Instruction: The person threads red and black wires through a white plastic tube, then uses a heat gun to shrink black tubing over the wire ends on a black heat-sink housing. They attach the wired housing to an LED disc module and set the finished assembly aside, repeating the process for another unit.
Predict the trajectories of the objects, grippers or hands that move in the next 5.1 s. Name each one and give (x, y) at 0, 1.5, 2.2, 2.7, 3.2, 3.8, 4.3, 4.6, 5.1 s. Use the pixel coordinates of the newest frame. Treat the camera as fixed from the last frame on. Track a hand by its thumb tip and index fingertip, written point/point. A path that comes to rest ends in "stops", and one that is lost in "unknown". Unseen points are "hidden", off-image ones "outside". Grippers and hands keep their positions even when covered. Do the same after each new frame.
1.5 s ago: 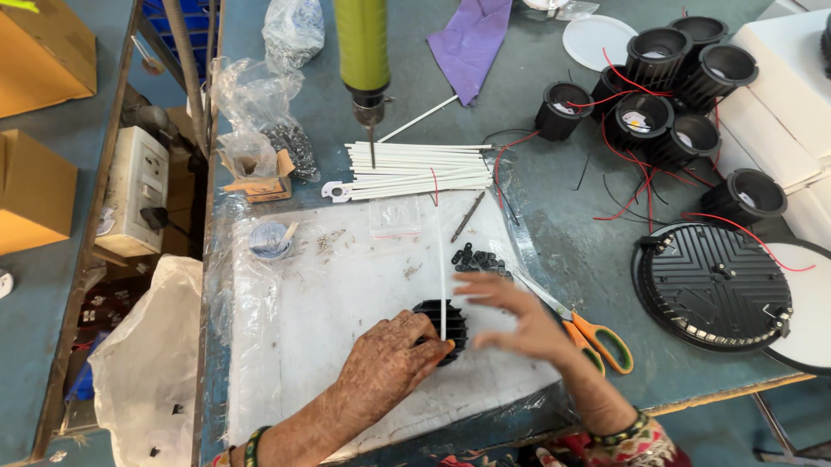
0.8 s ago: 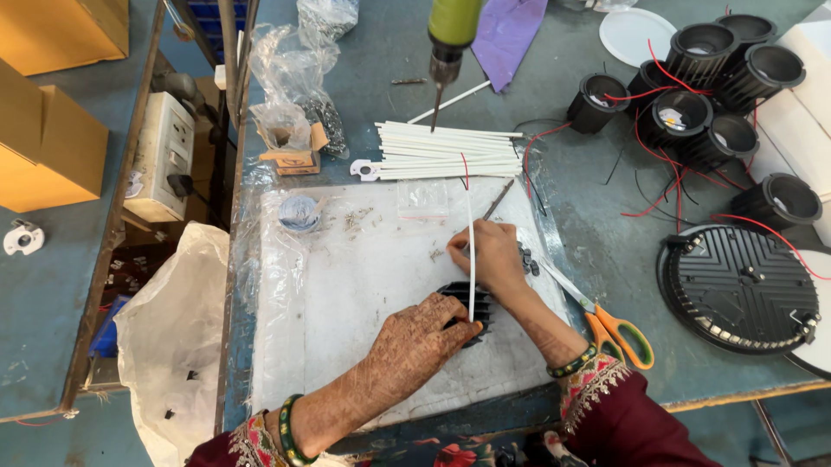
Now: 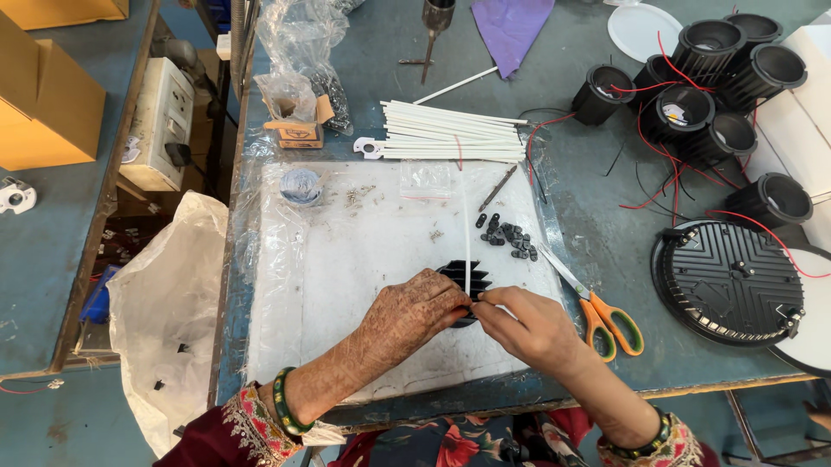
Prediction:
green electric screwdriver: (438, 13) (679, 72) (705, 214) (674, 192) (663, 201) (701, 183) (728, 232) (714, 242) (689, 230)
left hand: (460, 319)/(464, 302) (465, 309)/(463, 298) (461, 310)/(463, 296) (466, 309)/(465, 296) (468, 307)/(468, 296) (451, 286)/(456, 268) (430, 224)/(427, 221) (426, 227)/(423, 222) (434, 295)/(433, 288)
right hand: (482, 317)/(479, 306) (774, 71)/(602, 77) (820, 253)/(622, 214) (735, 263)/(584, 193) (715, 264)/(566, 202) (818, 218)/(648, 194) (807, 277)/(663, 233) (775, 287)/(650, 231) (743, 270)/(625, 233)

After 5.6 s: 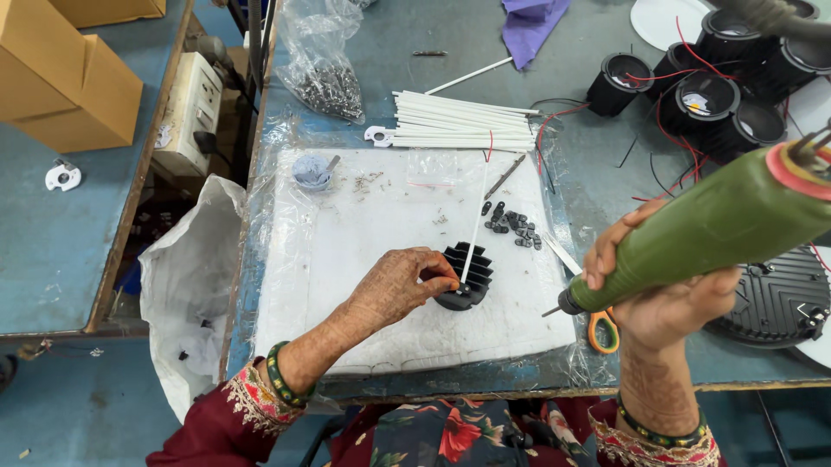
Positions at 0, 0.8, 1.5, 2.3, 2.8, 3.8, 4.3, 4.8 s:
green electric screwdriver: (701, 231) (726, 204) (665, 186) (648, 163) (581, 134) (659, 139) (673, 182) (663, 176)
black heat-sink housing with white sleeve: (462, 276) (461, 272) (470, 272) (474, 271) (477, 267) (468, 261) stops
left hand: (455, 285)/(450, 282) (445, 289)/(446, 262) (461, 289)/(461, 278) (464, 296)/(466, 276) (487, 306)/(476, 235) (479, 299)/(464, 232) stops
right hand: (743, 282)/(631, 228) outside/(666, 211) (822, 220)/(615, 181) (750, 195)/(576, 178) (615, 182)/(502, 159) (723, 197)/(560, 167) (809, 228)/(608, 192) (767, 221)/(595, 179)

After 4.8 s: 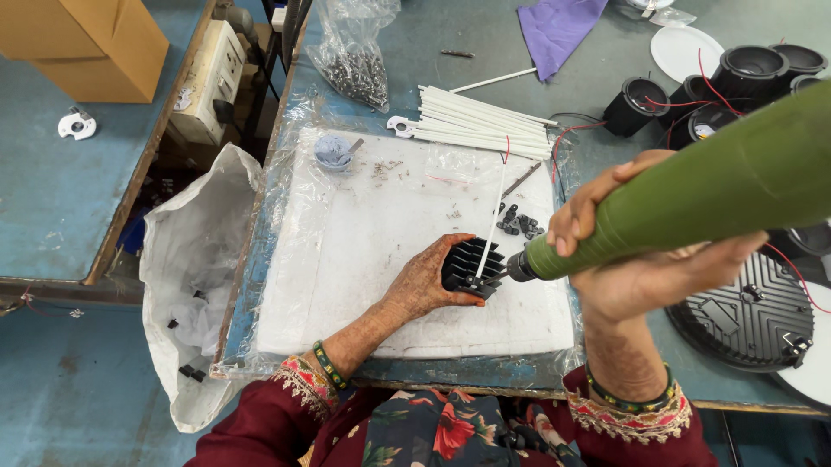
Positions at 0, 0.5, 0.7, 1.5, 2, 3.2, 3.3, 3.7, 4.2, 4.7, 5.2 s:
green electric screwdriver: (688, 195) (686, 209) (679, 202) (689, 259) (687, 267) (687, 300) (680, 288) (682, 305) (690, 269) (711, 154) (713, 157)
black heat-sink housing with white sleeve: (471, 270) (474, 274) (477, 276) (476, 280) (477, 280) (482, 286) (483, 284) (490, 290) (486, 278) (484, 264) (497, 259)
left hand: (481, 306)/(471, 238) (487, 311)/(473, 245) (487, 315)/(473, 248) (489, 318)/(475, 249) (491, 319)/(479, 249) (496, 326)/(481, 252) (497, 324)/(482, 250) (501, 332)/(485, 258) (496, 316)/(480, 246) (497, 302)/(479, 235) (511, 295)/(481, 228)
right hand: (786, 245)/(619, 192) (778, 252)/(610, 200) (781, 253)/(611, 210) (809, 307)/(624, 237) (772, 326)/(621, 250) (783, 355)/(644, 262) (770, 329)/(647, 251) (669, 298)/(644, 265) (783, 300)/(645, 240) outside/(666, 170) outside/(675, 168)

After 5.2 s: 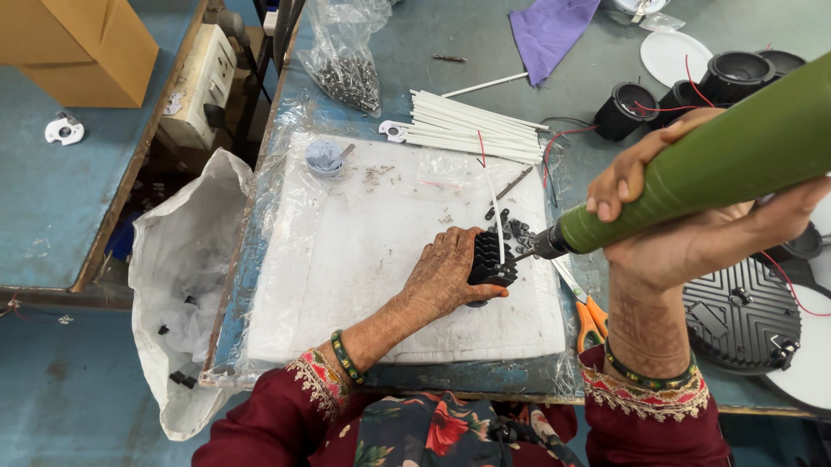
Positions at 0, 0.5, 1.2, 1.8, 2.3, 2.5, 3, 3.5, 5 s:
green electric screwdriver: (701, 162) (706, 166) (700, 134) (664, 146) (661, 192) (663, 230) (691, 52) outside outside
black heat-sink housing with white sleeve: (491, 262) (490, 264) (490, 270) (482, 276) (482, 281) (478, 281) (473, 276) (468, 275) (502, 47)
left hand: (505, 298)/(475, 232) (502, 300)/(475, 235) (500, 307)/(482, 240) (492, 316)/(479, 249) (493, 322)/(478, 255) (491, 321)/(475, 256) (477, 317)/(470, 249) (474, 310)/(454, 245) (487, 42)/(541, 37)
right hand: outside/(663, 175) outside/(659, 177) (773, 193)/(638, 159) (743, 215)/(591, 187) (766, 240)/(575, 216) (751, 280)/(573, 235) (652, 89)/(654, 35) (558, 283)/(564, 267) (520, 324)/(535, 314)

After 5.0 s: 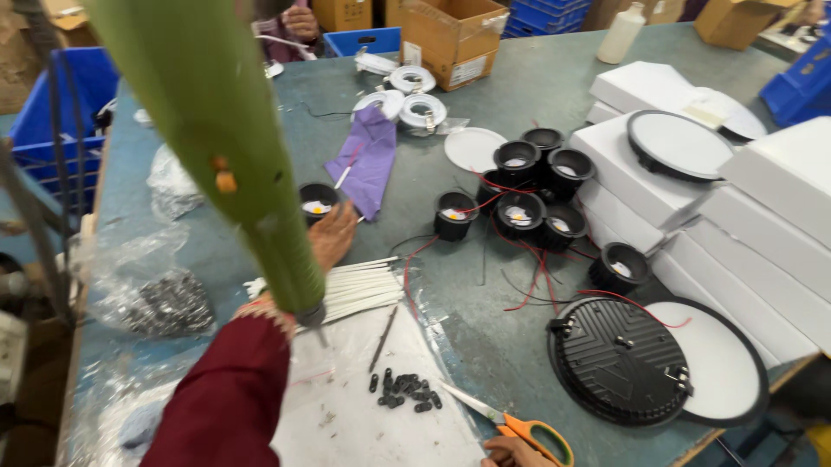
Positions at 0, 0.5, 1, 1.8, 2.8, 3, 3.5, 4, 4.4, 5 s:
black heat-sink housing with white sleeve: (318, 204) (273, 175) stops
black heat-sink housing with red and black wires: (454, 215) (454, 215) (449, 218) (471, 377) (455, 388) (459, 400) (413, 401) (375, 443) outside outside
left hand: (301, 206)/(349, 182) (393, 226)/(396, 215) (442, 235)/(443, 226) (436, 431)/(458, 424) (443, 434)/(460, 384) outside/(478, 410) (432, 465)/(412, 412) (372, 458)/(365, 436) outside outside
right hand: (465, 440)/(473, 422) (461, 455)/(468, 443) (450, 439)/(455, 429) (421, 417)/(427, 368) (499, 387)/(454, 350) (496, 386)/(451, 378) (458, 416)/(438, 442) (391, 460)/(427, 449) outside/(401, 463) outside/(504, 450)

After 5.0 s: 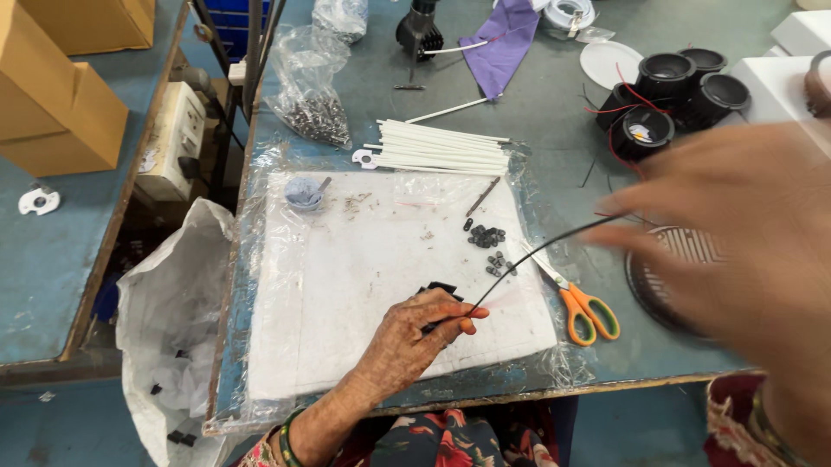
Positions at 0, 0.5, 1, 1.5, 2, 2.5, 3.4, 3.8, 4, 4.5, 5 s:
black heat-sink housing with red and black wires: (438, 304) (438, 321) stops
white plastic tube: hidden hidden hidden (440, 172) (439, 185) (434, 194) (437, 199) (457, 208) (458, 211) (462, 214) (454, 153)
left hand: (467, 327)/(481, 314) (494, 350)/(508, 337) (433, 175)/(438, 168) (413, 165)/(418, 164) (458, 212)/(459, 211) (453, 221)/(453, 218) (454, 224)/(455, 220) (478, 241)/(477, 234) (482, 248)/(479, 240) (480, 248)/(478, 242) (528, 293)/(537, 284)
right hand: (601, 297)/(606, 267) (532, 338)/(520, 297) (574, 357)/(562, 339) (581, 366)/(575, 353) (556, 369)/(549, 376) (553, 373)/(551, 381) (551, 374)/(550, 381) (538, 355)/(535, 361) (534, 351)/(533, 358) (534, 347)/(531, 353) (525, 325)/(520, 306)

